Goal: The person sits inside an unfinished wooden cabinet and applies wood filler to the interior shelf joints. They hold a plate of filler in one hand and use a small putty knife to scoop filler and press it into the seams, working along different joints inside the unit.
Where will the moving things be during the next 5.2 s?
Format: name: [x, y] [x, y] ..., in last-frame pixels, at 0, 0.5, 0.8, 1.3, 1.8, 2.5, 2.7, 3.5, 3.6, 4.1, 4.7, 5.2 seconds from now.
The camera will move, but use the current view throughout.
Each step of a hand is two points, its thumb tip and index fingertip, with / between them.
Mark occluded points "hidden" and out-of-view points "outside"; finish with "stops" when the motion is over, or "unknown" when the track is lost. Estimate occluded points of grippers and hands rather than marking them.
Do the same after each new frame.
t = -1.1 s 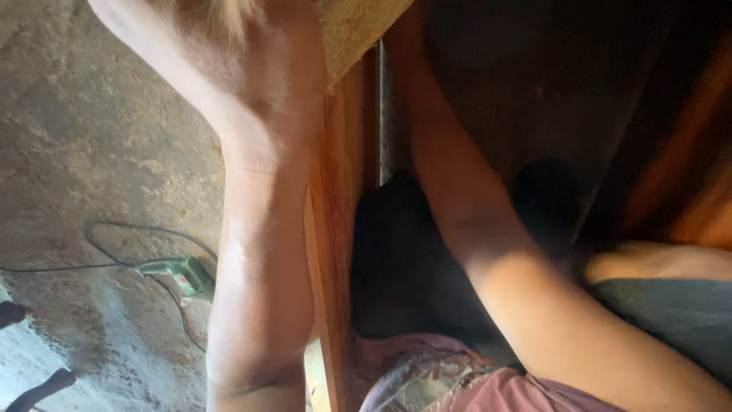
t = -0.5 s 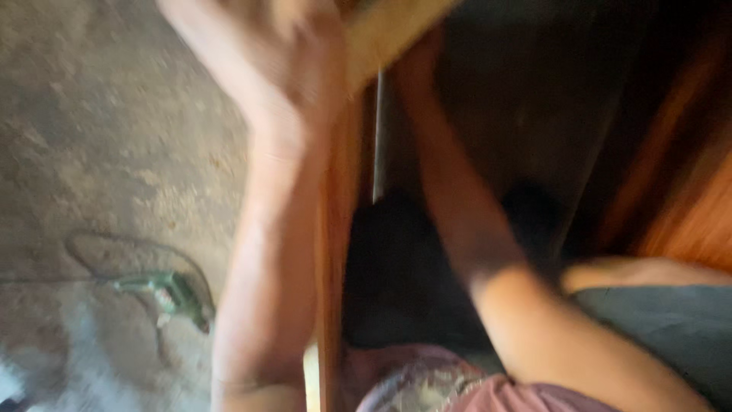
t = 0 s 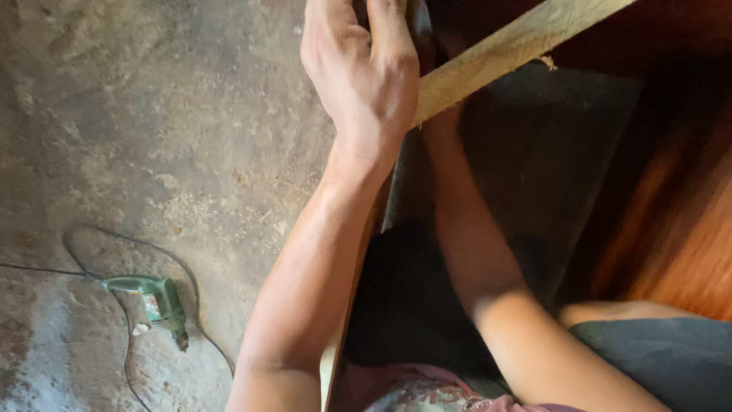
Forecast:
small putty knife: hidden hidden hidden hidden hidden hidden hidden hidden hidden [628, 107] outside outside
left hand: outside/[376, 1] outside/[380, 6] outside outside outside/[385, 31] outside outside outside/[387, 26] outside/[391, 23] outside outside outside
right hand: [426, 45]/[429, 35] [431, 36]/[435, 28] [465, 17]/[471, 9] [442, 42]/[447, 36] [424, 44]/[431, 36] [436, 26]/[437, 5] [478, 30]/[455, 13] [493, 7]/outside [466, 28]/[460, 7] [609, 111]/[615, 96] outside outside

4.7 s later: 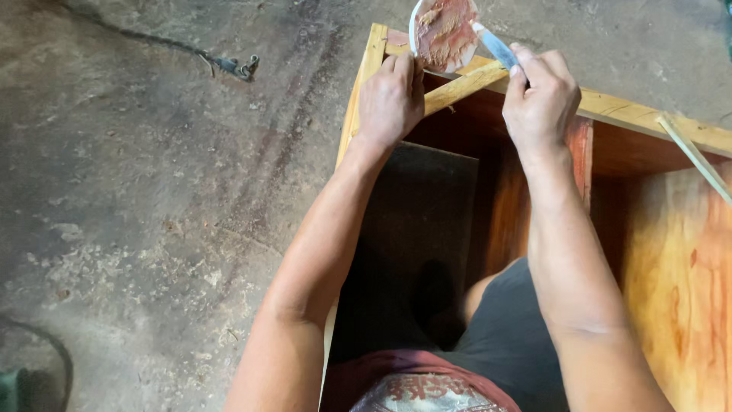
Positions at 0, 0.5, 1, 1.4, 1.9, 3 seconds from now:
round plate of wood filler: [444, 33] [445, 41] [432, 39] [425, 36] [433, 39] [435, 69]
small putty knife: [496, 47] [455, 70] [464, 75] [436, 86] [443, 79] [454, 71]
left hand: [421, 68]/[411, 69] [420, 78]/[411, 78] [413, 78]/[404, 77] [409, 76]/[401, 73] [412, 77]/[404, 76] [422, 89]/[424, 88]
right hand: [522, 72]/[515, 46] [475, 88]/[471, 72] [479, 96]/[480, 75] [461, 102]/[457, 80] [468, 96]/[463, 73] [477, 89]/[468, 74]

